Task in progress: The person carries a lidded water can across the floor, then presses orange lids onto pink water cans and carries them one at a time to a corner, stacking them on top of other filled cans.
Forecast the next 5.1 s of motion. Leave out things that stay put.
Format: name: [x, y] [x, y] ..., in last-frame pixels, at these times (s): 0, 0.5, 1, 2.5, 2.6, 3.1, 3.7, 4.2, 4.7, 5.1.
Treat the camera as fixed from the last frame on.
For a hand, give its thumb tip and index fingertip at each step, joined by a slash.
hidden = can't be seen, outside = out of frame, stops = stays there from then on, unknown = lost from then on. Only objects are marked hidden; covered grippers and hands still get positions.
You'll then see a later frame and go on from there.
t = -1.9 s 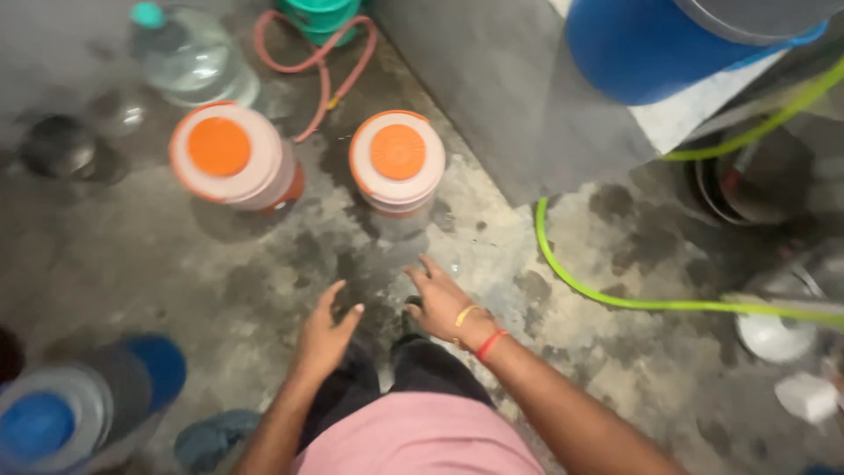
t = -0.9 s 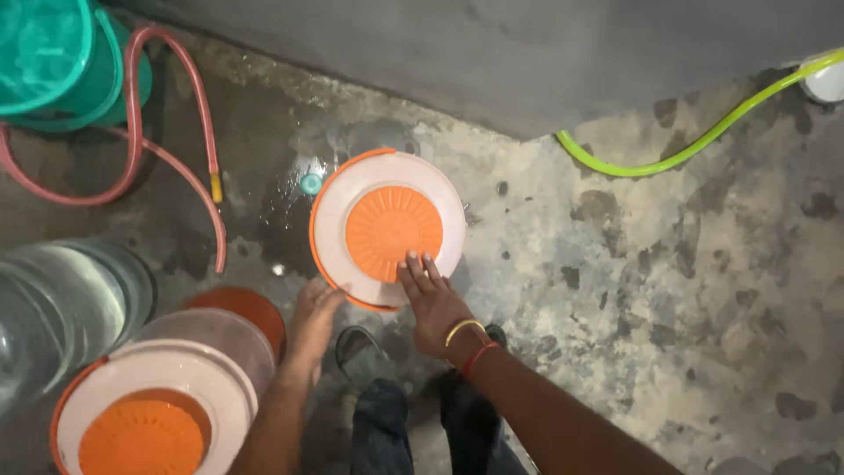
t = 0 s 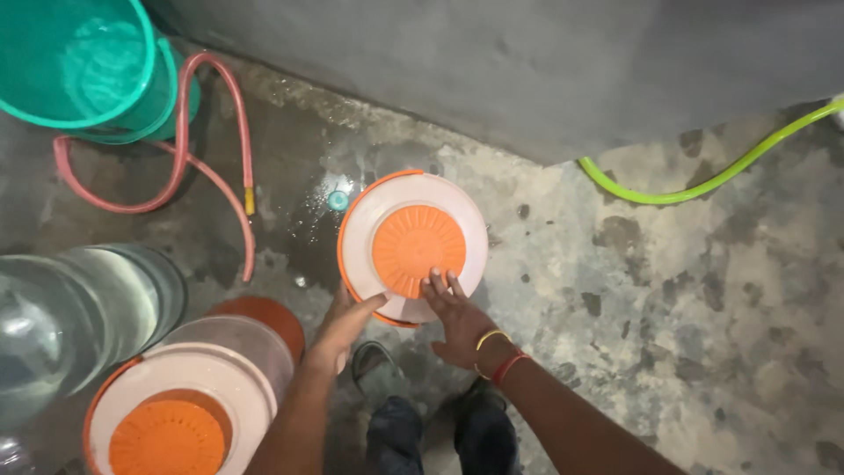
pink water can with orange lid: [414, 248] [414, 246] [413, 245] [529, 301] [541, 309] [575, 304] [572, 303] [562, 336] [668, 373] [699, 398]
left hand: [388, 294]/[373, 269] [391, 277]/[336, 280] [423, 280]/[405, 268] [425, 424]/[441, 378] [429, 424]/[443, 380] [480, 405]/[484, 366] [527, 422]/[524, 401] [491, 425]/[489, 408] [515, 428]/[509, 405] [550, 411]/[540, 394]
right hand: [437, 349]/[423, 285] [432, 347]/[425, 279] [437, 319]/[448, 267] [513, 336]/[526, 347] [538, 328]/[547, 350] [571, 323]/[575, 275] [579, 323]/[573, 302] [558, 397]/[550, 390] [641, 413]/[642, 429] [711, 420]/[705, 427]

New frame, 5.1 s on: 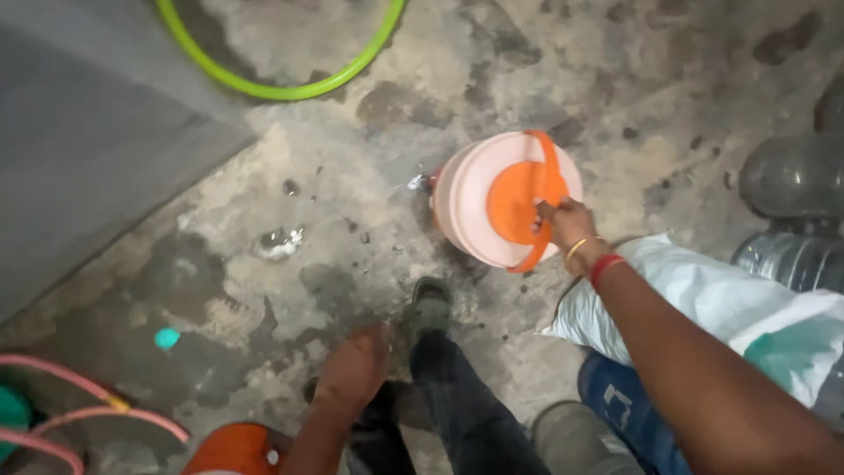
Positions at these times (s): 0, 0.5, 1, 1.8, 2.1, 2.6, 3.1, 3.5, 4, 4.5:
pink water can with orange lid: [506, 199] [507, 203] [508, 199] [504, 200] [557, 164] [650, 127] [710, 97] [713, 97] [673, 115] [661, 122]
left hand: [386, 347]/[380, 335] [437, 293]/[433, 279] [429, 220]/[425, 211] [524, 290]/[507, 284] [557, 212]/[540, 210] [611, 166]/[609, 165] [649, 126]/[644, 126] [684, 94]/[702, 58] [598, 77]/[593, 61] [551, 70]/[537, 67]
right hand: [537, 201]/[541, 209] [506, 261]/[515, 258] [485, 220]/[485, 230] [498, 199]/[511, 206] [584, 165]/[586, 169] [681, 166]/[670, 167] [719, 152]/[768, 125] [678, 159]/[687, 155] [627, 145]/[632, 150] [597, 133]/[611, 140]

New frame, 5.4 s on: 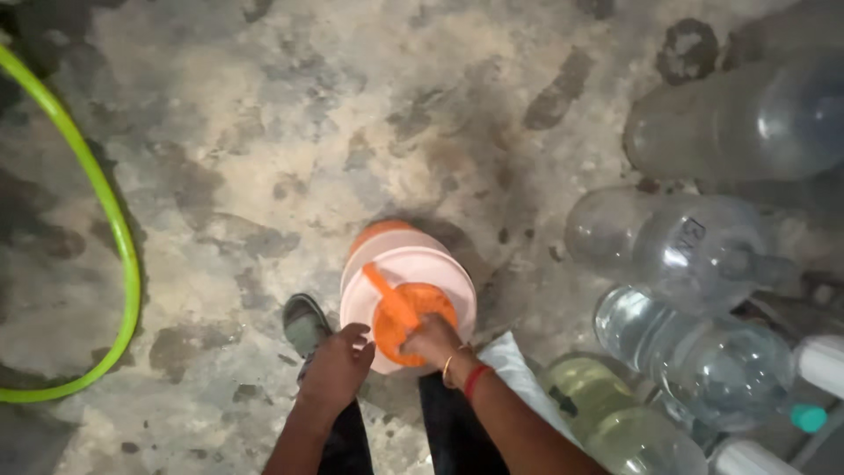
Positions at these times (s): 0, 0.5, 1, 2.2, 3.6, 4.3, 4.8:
pink water can with orange lid: [407, 293] [483, 234] [488, 221] [478, 214] [332, 50] [322, 44] [350, 46]
left hand: [370, 347]/[365, 331] [394, 317]/[389, 300] [410, 321]/[405, 303] [291, 218]/[291, 203] [349, 146]/[355, 152] [378, 57]/[396, 54] [447, 40]/[439, 36]
right hand: [400, 349]/[408, 339] [516, 255]/[524, 269] [507, 273]/[521, 258] [476, 250]/[473, 244] [361, 80]/[366, 69] [335, 1]/outside [388, 46]/[378, 51]

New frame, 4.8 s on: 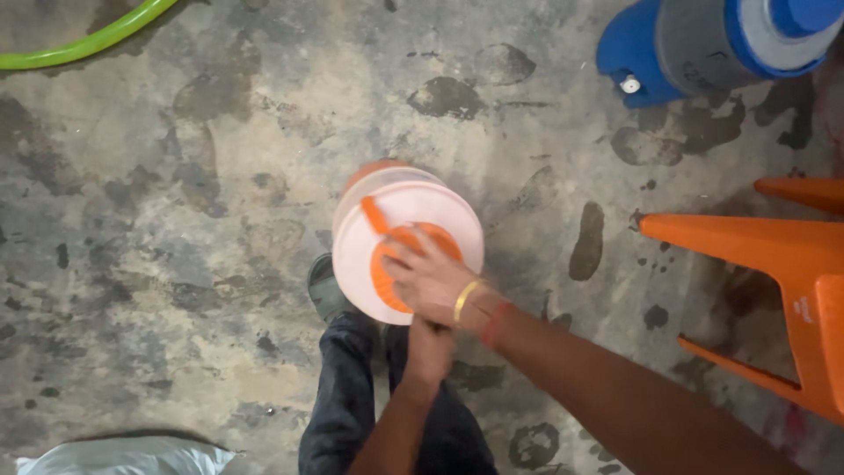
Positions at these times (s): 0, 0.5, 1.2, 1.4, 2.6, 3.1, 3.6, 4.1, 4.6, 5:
pink water can with orange lid: [407, 241] [488, 259] [500, 251] [502, 250] [524, 235] [560, 193] [571, 187] [572, 187] [573, 189] [598, 153]
left hand: [448, 313]/[450, 301] [476, 363]/[479, 352] [342, 302]/[342, 300] [338, 294]/[336, 290] [532, 322]/[530, 320] [463, 295]/[456, 298] [439, 285]/[438, 282] [458, 294]/[451, 293] [547, 294]/[536, 289] [580, 238]/[572, 231]
right hand: [413, 297]/[407, 286] [540, 323]/[547, 310] [479, 325]/[498, 302] [486, 316]/[496, 292] [549, 248]/[556, 263] [634, 186]/[634, 198] [600, 228]/[606, 204] [602, 216]/[593, 199] [624, 255]/[631, 235] [648, 193]/[656, 188]

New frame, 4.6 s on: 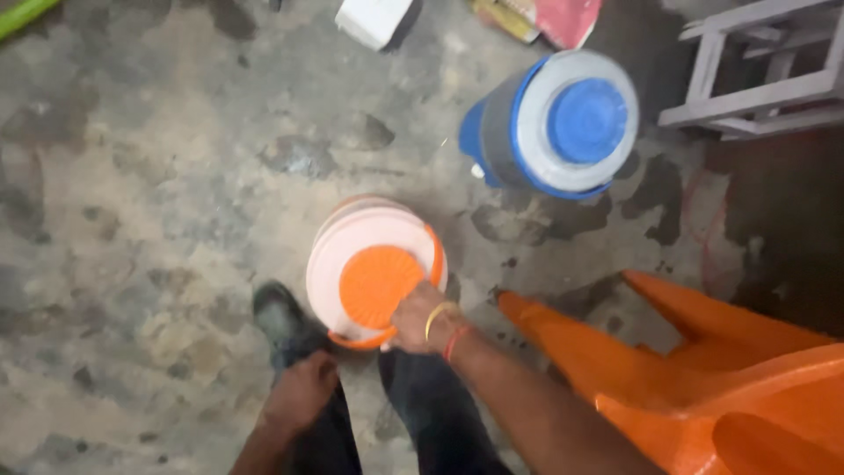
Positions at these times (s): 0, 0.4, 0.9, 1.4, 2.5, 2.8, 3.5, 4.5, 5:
pink water can with orange lid: [376, 270] [417, 236] [431, 170] [433, 170] [423, 168] [389, 130] [428, 95] [428, 95] hidden
left hand: [335, 371]/[330, 364] [354, 325]/[354, 315] [379, 331]/[379, 330] [374, 315]/[372, 310] [383, 208]/[391, 203] [323, 182]/[342, 171] [362, 198]/[385, 174] outside outside
right hand: [387, 350]/[410, 328] [429, 289]/[452, 282] [428, 201]/[448, 178] [445, 223]/[456, 199] [392, 240]/[403, 243] [378, 209]/[386, 210] [420, 189]/[447, 169] [311, 334]/[300, 287] outside

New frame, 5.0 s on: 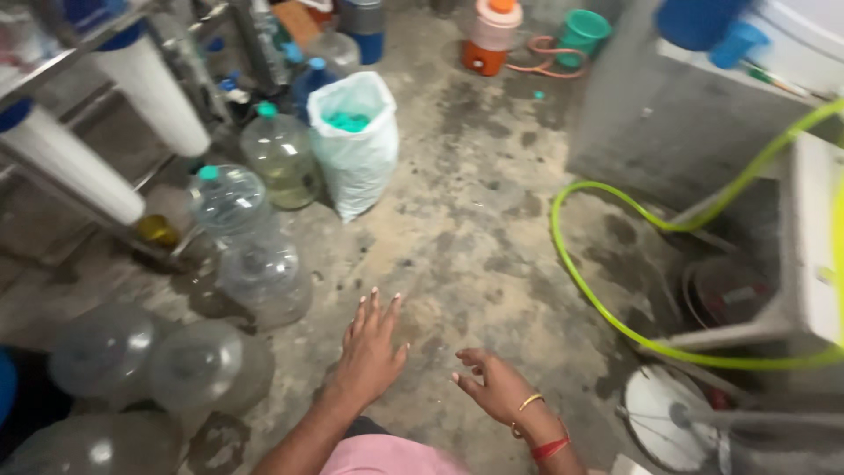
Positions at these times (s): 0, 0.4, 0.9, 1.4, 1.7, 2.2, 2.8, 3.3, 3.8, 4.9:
left hand: [406, 347]/[395, 294] [287, 327]/[269, 277] [272, 329]/[250, 280] [373, 226]/[363, 176] [438, 169]/[438, 121] [475, 123]/[471, 81] [489, 64]/[491, 35] [527, 37]/[529, 7] [520, 18]/outside outside
right hand: [454, 377]/[460, 356] [319, 343]/[326, 323] [287, 306]/[284, 287] [373, 203]/[376, 181] [446, 160]/[452, 140] [483, 106]/[492, 87] [503, 39]/[511, 24] [532, 24]/[540, 10] [524, 14]/[527, 3] outside

